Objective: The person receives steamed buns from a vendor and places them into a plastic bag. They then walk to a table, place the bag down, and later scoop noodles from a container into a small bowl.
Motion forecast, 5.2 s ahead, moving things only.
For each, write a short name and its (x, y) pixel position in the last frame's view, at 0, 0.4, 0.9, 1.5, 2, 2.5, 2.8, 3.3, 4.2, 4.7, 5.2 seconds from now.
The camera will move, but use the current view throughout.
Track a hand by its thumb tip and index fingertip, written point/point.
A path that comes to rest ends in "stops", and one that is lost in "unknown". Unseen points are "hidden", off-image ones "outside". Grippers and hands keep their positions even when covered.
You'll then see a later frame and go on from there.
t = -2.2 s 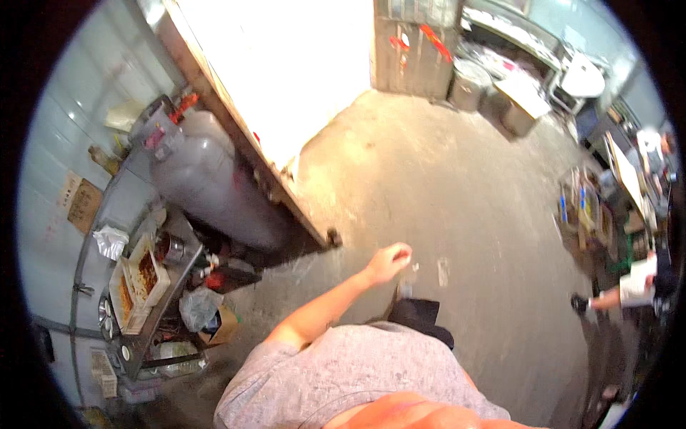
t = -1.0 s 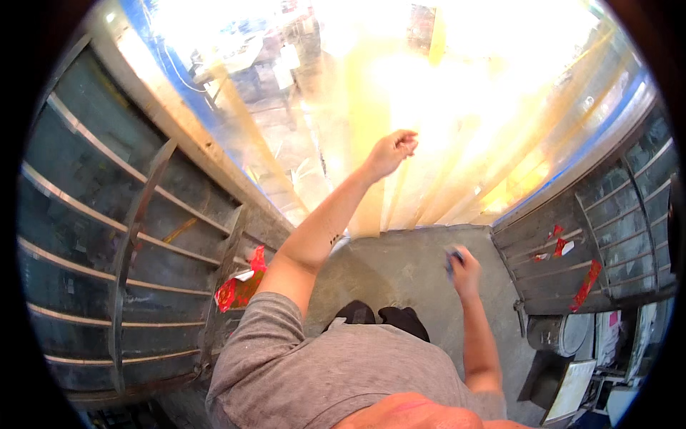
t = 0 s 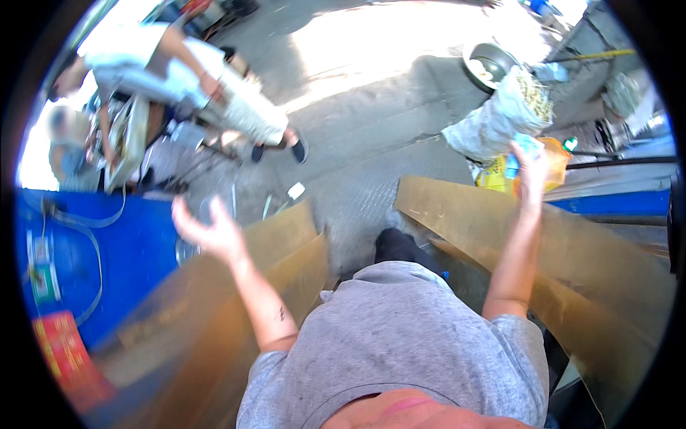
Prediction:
blue banknotes: (522, 153) (432, 60) (346, 2) outside outside (188, 2) (147, 28) (131, 66) stops
yellowish plastic strip curtain: (300, 279) outside stops
left hand: (219, 195)/(187, 197) (347, 80)/(343, 73) outside/(342, 3) outside outside outside/(203, 3) (208, 12)/(206, 14) (196, 18)/(196, 20) (200, 4)/(199, 4) (212, 2)/(211, 3) (205, 11)/(206, 12)
right hand: (508, 140)/(515, 134) (425, 60)/(428, 54) outside outside outside (187, 4)/(189, 4) (149, 29)/(149, 30) (130, 69)/(135, 69) (207, 9)/(207, 13) (213, 18)/(215, 23) (145, 47)/(143, 51)

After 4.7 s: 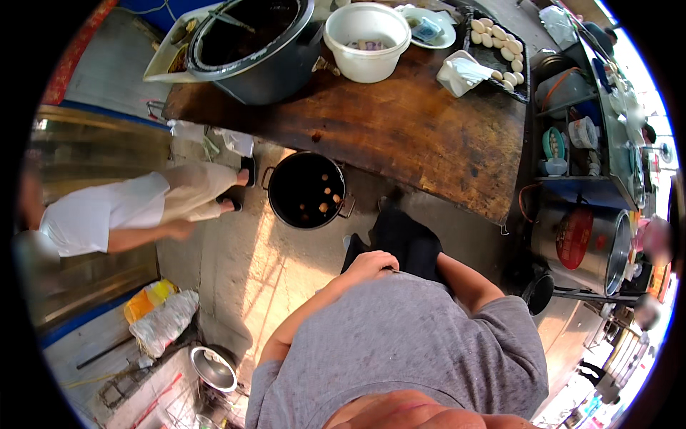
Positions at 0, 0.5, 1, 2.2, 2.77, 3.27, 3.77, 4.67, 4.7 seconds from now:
blue banknotes: (427, 29) (427, 29) (428, 32) (372, 55) stops
left hand: (392, 272)/(393, 270) (376, 245)/(374, 244) (385, 221)/(380, 219) (390, 212)/(385, 210) (389, 207)/(384, 205) (382, 198)/(377, 195) stops
right hand: (411, 237)/(403, 233) (448, 66)/(446, 61) (438, 22)/(436, 22) (428, 42)/(425, 38) (432, 44)/(431, 42) (436, 41)/(432, 40) (431, 42)/(424, 37) (415, 36)/(412, 32) (414, 33)/(413, 31)

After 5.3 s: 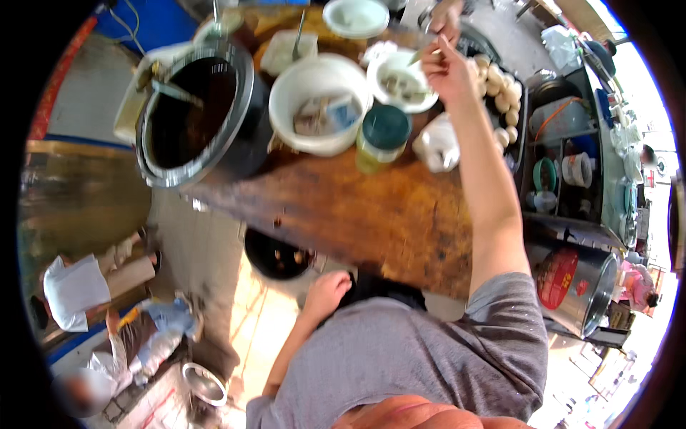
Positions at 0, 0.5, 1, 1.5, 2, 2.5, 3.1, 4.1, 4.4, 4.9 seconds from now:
clear plastic bag: hidden hidden hidden hidden (216, 192) (224, 209) (216, 214) (216, 213) (237, 248) (254, 309)
left hand: (348, 285)/(346, 281) (319, 332)/(317, 328) (301, 345)/(299, 341) (255, 263)/(258, 265) (224, 194)/(220, 197) (225, 215)/(225, 216) (222, 233)/(221, 237) (217, 241)/(215, 244) (252, 275)/(250, 275) (248, 310)/(235, 302)
right hand: (443, 36)/(436, 46) (405, 316)/(400, 320) (347, 328)/(343, 318) (320, 297)/(309, 282) (346, 292)/(346, 286) (316, 282)/(313, 276) (287, 263)/(284, 258) (238, 209)/(244, 203) (240, 250)/(243, 254) (261, 303)/(266, 307)

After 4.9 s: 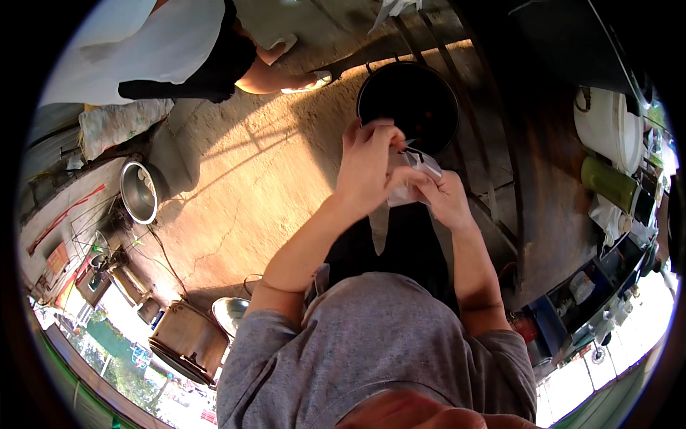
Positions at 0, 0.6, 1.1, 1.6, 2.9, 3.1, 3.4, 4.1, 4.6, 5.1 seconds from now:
clear plastic bag: (411, 177) (394, 218) (377, 207) (372, 197) (363, 193) (364, 194) (366, 180) (396, 156) (362, 167) (364, 161)
metal ladle: hidden hidden hidden hidden hidden hidden (403, 147) (407, 156) (397, 149) (389, 144)
brown tea egg: hidden hidden hidden hidden hidden (395, 145) (389, 145) (388, 158) (358, 172) (357, 161)
left hand: (412, 174)/(400, 147) (389, 196)/(384, 200) (372, 197)/(371, 203) (358, 177)/(355, 179) (337, 190)/(335, 191) (338, 189)/(337, 190) (342, 178)/(343, 177) (367, 153)/(371, 155) (340, 168)/(343, 168) (337, 160)/(342, 165)
right hand: (417, 176)/(412, 184) (403, 186)/(406, 179) (386, 207)/(389, 204) (381, 184)/(387, 172) (419, 143)/(420, 144) (419, 146)/(417, 145) (416, 150)/(413, 148) (424, 166)/(417, 155) (393, 134)/(393, 134) (405, 151)/(399, 147)

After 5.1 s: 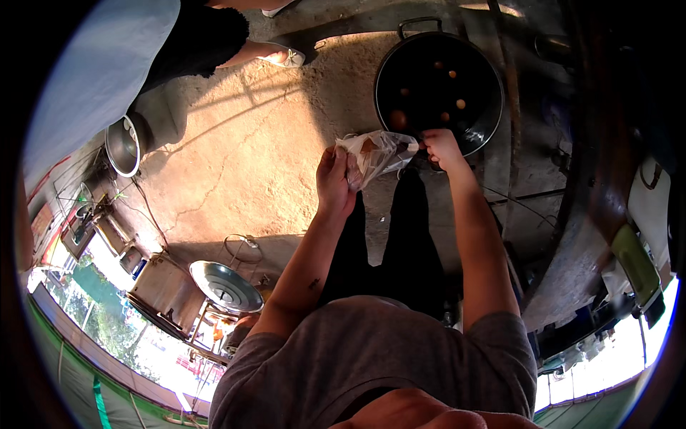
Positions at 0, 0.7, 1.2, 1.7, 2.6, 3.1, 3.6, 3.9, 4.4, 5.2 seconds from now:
green bottle with dark lid: (639, 270) (639, 270) (639, 270) (639, 270) (566, 295) (50, 179) hidden hidden hidden hidden
clear plastic bag: (375, 154) (394, 147) (375, 147) (377, 184) (218, 230) (115, 176) (63, 135) hidden hidden hidden
metal ladle: (408, 128) (435, 121) hidden hidden hidden hidden hidden hidden hidden hidden
brown tea egg: (367, 152) (388, 152) (377, 151) (375, 194) hidden hidden hidden hidden hidden hidden
brown tea egg: (398, 119) (391, 149) (384, 148) (399, 182) hidden hidden hidden hidden hidden hidden
left hand: (340, 147)/(345, 154) (367, 134)/(373, 138) (356, 138)/(356, 135) (374, 167)/(369, 179) (200, 222)/(204, 219) (114, 179)/(112, 171) (61, 130)/(60, 127) unknown
right hand: (427, 141)/(420, 135) (451, 148)/(453, 136) (395, 142)/(392, 139) (621, 284)/(621, 305) (532, 313)/(618, 314) (62, 203)/(34, 169) unknown

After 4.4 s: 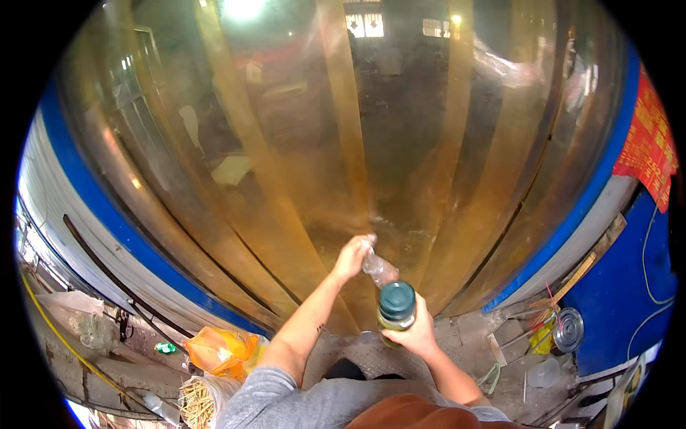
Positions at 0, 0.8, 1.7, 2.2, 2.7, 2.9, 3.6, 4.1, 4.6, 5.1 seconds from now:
green bottle with dark lid: (396, 312) (423, 156) (457, 119) (486, 116) (500, 105) (499, 102) (465, 78) (446, 67) (447, 63) (458, 64)
clear plastic bag: (378, 267) (291, 162) (363, 138) (436, 125) (433, 138) (453, 121) (430, 116) (415, 95) (421, 83) (426, 74)
yellowish plastic strip curtain: (348, 172) (326, 132) (474, 109) hidden hidden hidden hidden hidden hidden hidden
left hand: (367, 246)/(371, 242) (284, 148)/(285, 150) (365, 139)/(364, 141) (433, 121)/(430, 124) (441, 133)/(437, 137) (452, 118)/(449, 122) (427, 113)/(425, 116) (414, 93)/(412, 96) (414, 89)/(412, 90) (427, 73)/(426, 74)
right hand: (386, 330)/(410, 292) (410, 160)/(433, 150) (452, 118)/(465, 117) (480, 114)/(492, 115) (496, 103)/(506, 104) (494, 101)/(504, 101) (463, 78)/(467, 75) (445, 67)/(450, 65) (445, 62)/(450, 62) (455, 63)/(461, 64)

